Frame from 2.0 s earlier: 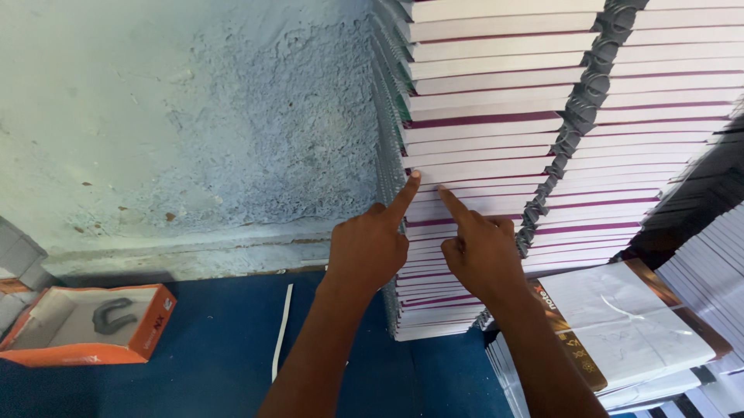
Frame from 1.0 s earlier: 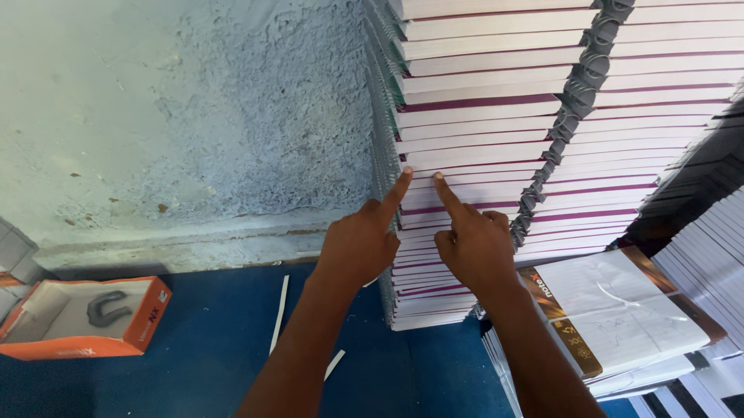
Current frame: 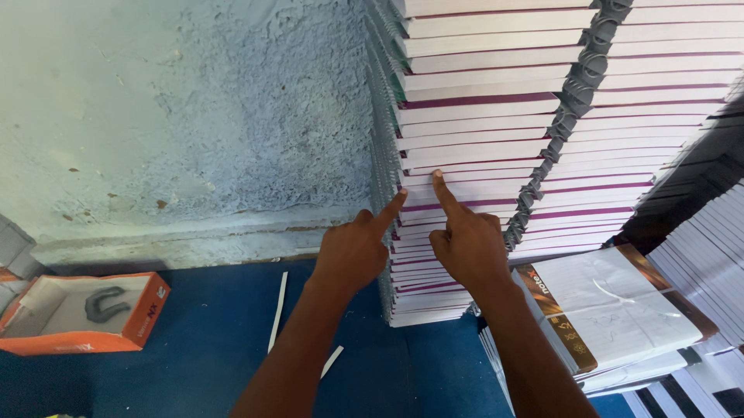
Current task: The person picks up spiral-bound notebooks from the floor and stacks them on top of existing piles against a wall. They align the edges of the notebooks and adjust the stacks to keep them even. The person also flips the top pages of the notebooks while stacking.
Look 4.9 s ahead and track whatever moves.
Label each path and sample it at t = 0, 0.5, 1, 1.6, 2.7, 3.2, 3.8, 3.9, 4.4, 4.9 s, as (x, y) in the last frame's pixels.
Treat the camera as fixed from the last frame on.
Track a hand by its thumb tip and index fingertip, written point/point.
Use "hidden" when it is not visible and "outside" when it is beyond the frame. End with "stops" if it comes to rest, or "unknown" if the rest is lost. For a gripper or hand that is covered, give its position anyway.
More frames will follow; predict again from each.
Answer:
left hand: (380, 247)/(402, 190) (383, 246)/(402, 188) (384, 248)/(399, 187) (382, 263)/(399, 203) (380, 279)/(402, 227) (374, 273)/(404, 226) (374, 271)/(404, 225) (374, 271)/(403, 225) (375, 270)/(405, 223) (376, 275)/(402, 234)
right hand: (440, 233)/(439, 172) (436, 241)/(433, 183) (437, 251)/(429, 201) (437, 257)/(428, 203) (434, 263)/(429, 203) (435, 263)/(430, 203) (432, 283)/(416, 239) (433, 284)/(418, 237) stops

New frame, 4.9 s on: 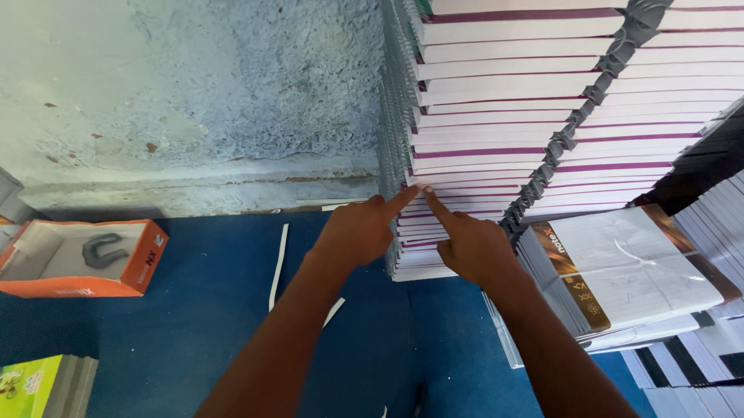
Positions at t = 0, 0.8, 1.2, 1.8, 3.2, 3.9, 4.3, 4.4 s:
left hand: (383, 228)/(413, 187) (377, 247)/(407, 205) (376, 244)/(407, 205) (380, 249)/(407, 204) (399, 257)/(398, 223) stops
right hand: (445, 245)/(431, 189) (445, 249)/(432, 190) (444, 263)/(427, 212) (448, 263)/(430, 215) (445, 265)/(427, 210) (438, 271)/(424, 225) (446, 277)/(428, 231) (447, 275)/(428, 229)

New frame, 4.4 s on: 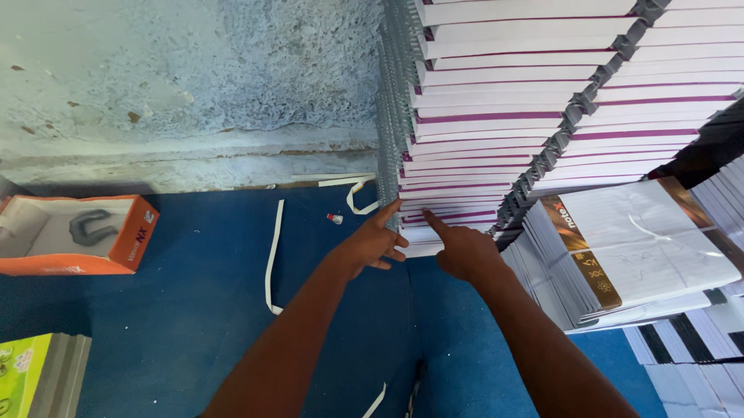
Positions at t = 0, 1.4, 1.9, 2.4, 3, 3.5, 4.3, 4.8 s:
left hand: (394, 243)/(398, 199) (397, 264)/(399, 220) (402, 265)/(404, 220) (400, 265)/(404, 221) (393, 273)/(397, 238) stops
right hand: (447, 256)/(427, 208) (436, 255)/(427, 215) (422, 262)/(431, 234) (428, 257)/(432, 233) (428, 244)/(424, 229) (431, 251)/(427, 231) (430, 254)/(426, 232) (413, 268)/(415, 244)

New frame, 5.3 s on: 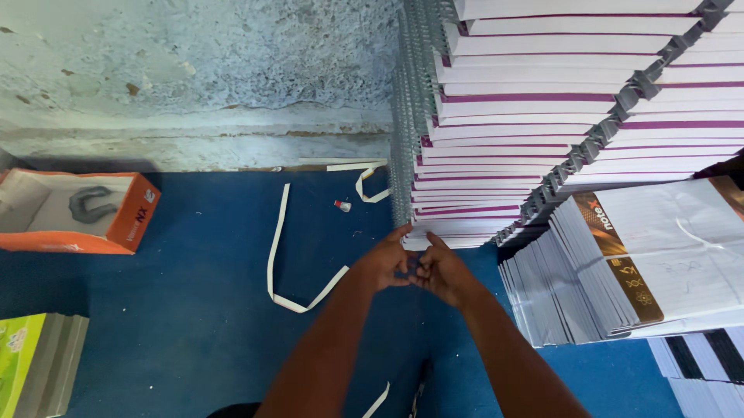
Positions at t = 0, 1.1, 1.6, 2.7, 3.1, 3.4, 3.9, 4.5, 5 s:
left hand: (404, 270)/(412, 226) (406, 264)/(407, 235) (402, 265)/(408, 234) (407, 277)/(417, 236) (410, 271)/(414, 247) (410, 262)/(417, 255) (420, 276)/(409, 249) stops
right hand: (425, 260)/(429, 235) (422, 263)/(425, 234) (422, 264)/(427, 234) (416, 267)/(425, 244) (416, 271)/(424, 244) (415, 270)/(423, 242) (424, 273)/(427, 248) (423, 279)/(429, 255) (422, 279)/(428, 254)

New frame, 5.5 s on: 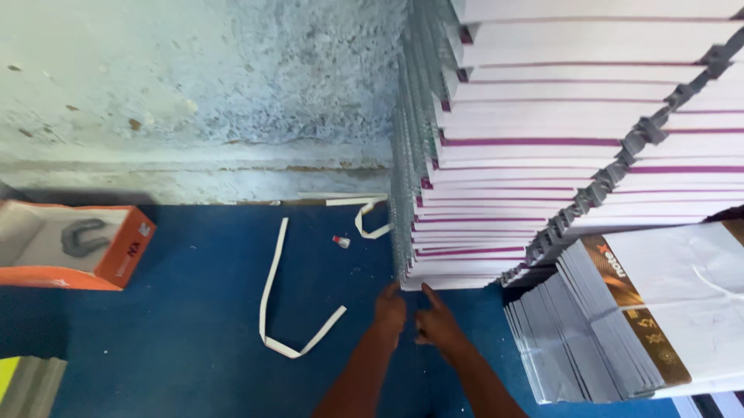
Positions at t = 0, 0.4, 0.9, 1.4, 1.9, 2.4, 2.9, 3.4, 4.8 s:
left hand: (399, 302)/(400, 283) (370, 235)/(372, 225) (493, 141)/(417, 90) (503, 151)/(442, 47) (495, 165)/(451, 55) (492, 177)/(446, 75) (498, 187)/(450, 83) (494, 153)/(446, 49) (471, 117)/(482, 26)
right hand: (416, 318)/(425, 286) (438, 310)/(429, 295) (476, 265)/(466, 240) (564, 209)/(571, 163) (574, 146)/(607, 97) (566, 149)/(628, 75) (566, 163)/(637, 73) (568, 168)/(639, 80) unknown

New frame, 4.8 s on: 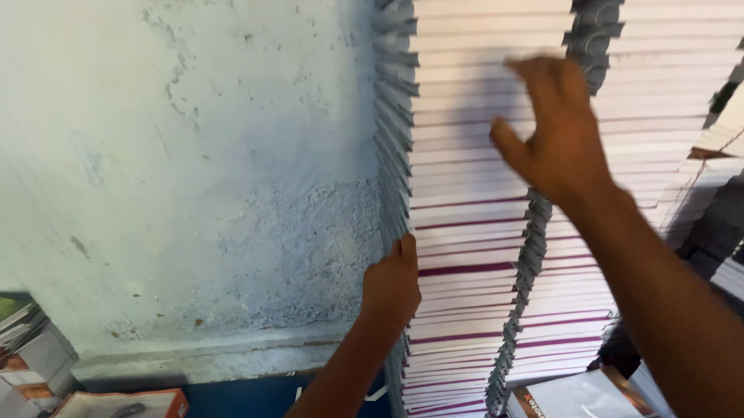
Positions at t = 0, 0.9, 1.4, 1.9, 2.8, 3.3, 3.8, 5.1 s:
left hand: (406, 277)/(404, 243) outside outside outside outside outside outside outside
right hand: (500, 127)/(513, 69) outside outside outside outside outside outside outside

